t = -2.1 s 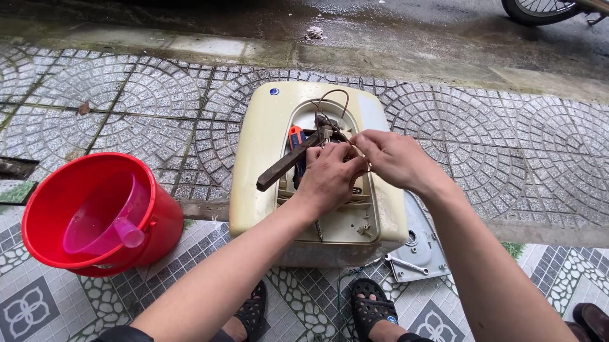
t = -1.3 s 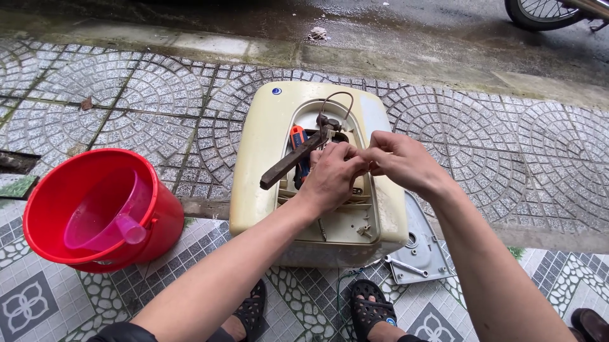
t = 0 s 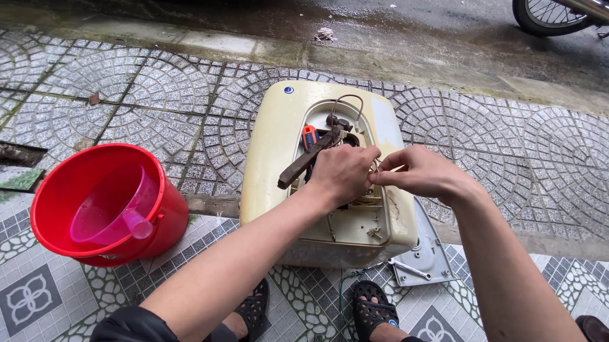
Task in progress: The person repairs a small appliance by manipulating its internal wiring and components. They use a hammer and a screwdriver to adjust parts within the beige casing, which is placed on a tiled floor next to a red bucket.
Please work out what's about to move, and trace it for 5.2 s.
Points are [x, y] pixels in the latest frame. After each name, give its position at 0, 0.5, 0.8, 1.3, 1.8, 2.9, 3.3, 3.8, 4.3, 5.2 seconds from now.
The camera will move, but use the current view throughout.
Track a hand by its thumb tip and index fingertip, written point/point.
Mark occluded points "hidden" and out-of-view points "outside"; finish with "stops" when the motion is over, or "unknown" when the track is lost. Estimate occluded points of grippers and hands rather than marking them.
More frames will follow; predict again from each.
left hand: [370, 172]/[365, 162] [371, 160]/[365, 167] [375, 164]/[366, 167] [377, 172]/[378, 158] [379, 171]/[382, 158] [364, 166]/[372, 156] [364, 178]/[376, 154] [370, 180]/[372, 159] [369, 176]/[370, 171] [371, 174]/[373, 174]
right hand: [379, 181]/[382, 185] [388, 183]/[385, 187] [392, 180]/[387, 176] [396, 180]/[392, 172] [395, 180]/[393, 173] [375, 181]/[380, 162] [375, 176]/[375, 167] [377, 174]/[377, 173] [390, 191]/[389, 187] [392, 173]/[390, 177]

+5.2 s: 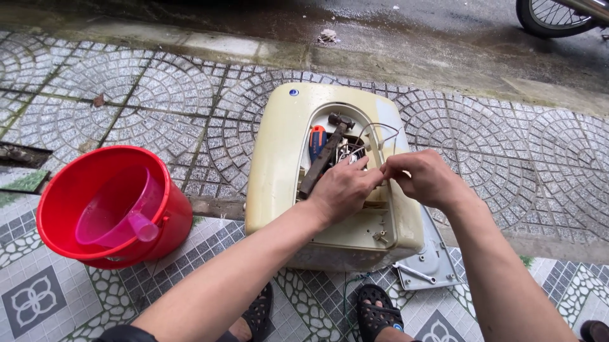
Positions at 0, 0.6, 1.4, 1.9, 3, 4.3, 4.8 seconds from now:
grey thermostat with wires: [369, 181] [371, 184] [371, 183] [368, 187] [369, 184] [373, 193] [376, 192]
left hand: [373, 175]/[375, 176] [369, 178]/[369, 181] [374, 182]/[370, 188] [366, 194]/[365, 179] [372, 168]/[375, 167] [387, 180]/[378, 183] [390, 170]/[383, 169]
right hand: [395, 174]/[392, 179] [390, 182]/[395, 194] [390, 182]/[377, 167] [382, 188]/[369, 185] [390, 176]/[398, 159] [393, 170]/[403, 164] [380, 173]/[396, 170]

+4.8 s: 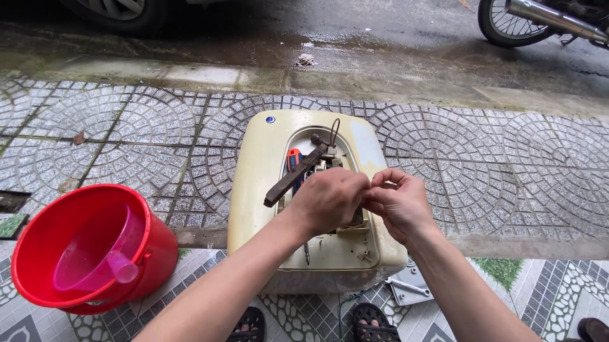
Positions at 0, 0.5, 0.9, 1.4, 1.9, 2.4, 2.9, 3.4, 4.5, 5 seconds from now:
left hand: [366, 187]/[359, 187] [345, 173]/[342, 167] [350, 174]/[347, 169] [351, 176]/[350, 167] [346, 191]/[359, 170] [353, 201]/[339, 186] [348, 197]/[348, 195] [361, 215]/[350, 184] [370, 214]/[365, 197] [357, 210]/[356, 203]
right hand: [360, 189]/[375, 185] [349, 185]/[357, 162] [351, 192]/[353, 169] [359, 187]/[367, 178] [360, 186]/[369, 179] [353, 192]/[363, 184] [358, 186]/[367, 185] [361, 182]/[372, 188] [366, 188]/[382, 182] [366, 189]/[381, 184]

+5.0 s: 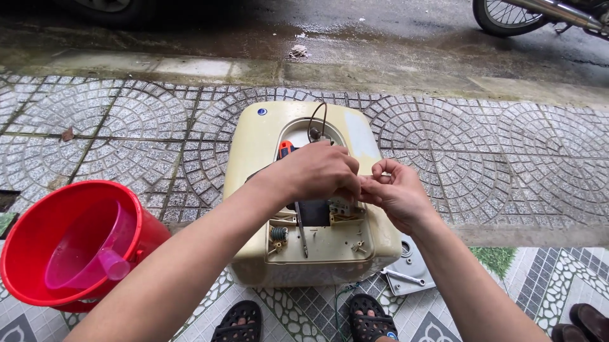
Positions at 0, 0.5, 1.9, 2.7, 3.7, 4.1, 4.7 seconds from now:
grey thermostat with wires: [344, 202] [347, 202] [352, 186] [347, 192] [344, 180] stops
left hand: [352, 202]/[351, 195] [365, 195]/[361, 175] [357, 184]/[360, 168] [347, 210]/[349, 168] [349, 177]/[338, 166] [348, 176]/[341, 171] [348, 181]/[338, 173]
right hand: [360, 180]/[375, 175] [360, 177]/[378, 171] [369, 174]/[368, 168] [365, 185]/[357, 171] [363, 155]/[357, 164] [365, 153]/[363, 176] [361, 175]/[365, 166]

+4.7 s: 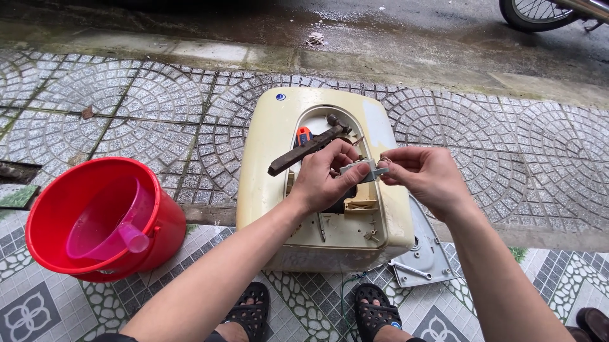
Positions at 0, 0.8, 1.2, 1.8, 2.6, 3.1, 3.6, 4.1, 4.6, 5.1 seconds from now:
left hand: [368, 170]/[357, 163] [363, 165]/[353, 156] [362, 174]/[354, 158] [369, 187]/[358, 155] [373, 190]/[359, 153] [373, 188]/[359, 155] [370, 186]/[355, 158] [373, 189]/[357, 163] [375, 195]/[353, 148] [359, 183]/[372, 158]
right hand: [381, 165]/[384, 158] [388, 180]/[383, 148] [383, 170]/[378, 151] [385, 154]/[383, 150] [393, 153]/[412, 146] [387, 160]/[407, 143] [386, 164]/[403, 139] [387, 168]/[389, 153] [404, 150]/[400, 138] [393, 155]/[385, 143]

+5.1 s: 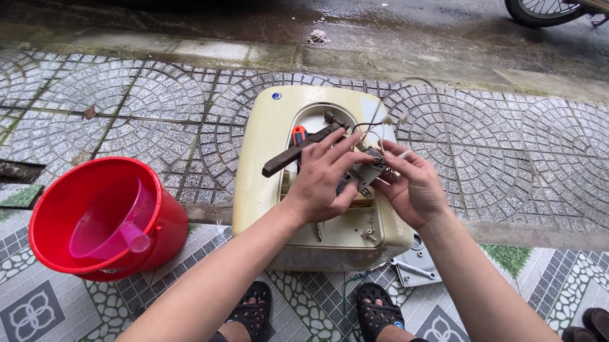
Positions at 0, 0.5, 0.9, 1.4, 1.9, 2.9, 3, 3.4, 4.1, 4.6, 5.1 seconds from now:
grey thermostat with wires: [367, 169] [349, 180] [354, 181] [354, 178] [361, 170] [359, 169] [359, 167] [355, 169] [342, 179] [338, 182] [336, 180]
rusty hammer: [299, 150] [299, 150] [299, 150] [299, 150] [299, 150] [299, 150] [299, 150] [318, 149] [295, 121] [303, 133] [335, 135]
left hand: [357, 183]/[369, 158] [327, 180]/[363, 173] [324, 172]/[364, 171] [326, 164]/[325, 148] [352, 180]/[328, 149] [312, 139]/[307, 123] [326, 157]/[322, 137] [306, 168]/[320, 154] [279, 149]/[280, 135] [294, 162]/[301, 147] [346, 181]/[326, 149]
right hand: [392, 154]/[383, 142] [457, 137]/[387, 140] [371, 172]/[361, 158] [376, 179]/[368, 150] [388, 186]/[368, 143] [364, 179]/[368, 143] [364, 173]/[367, 144] [362, 176]/[363, 147] [348, 194]/[354, 174] [346, 193]/[352, 165] [356, 186]/[361, 159]

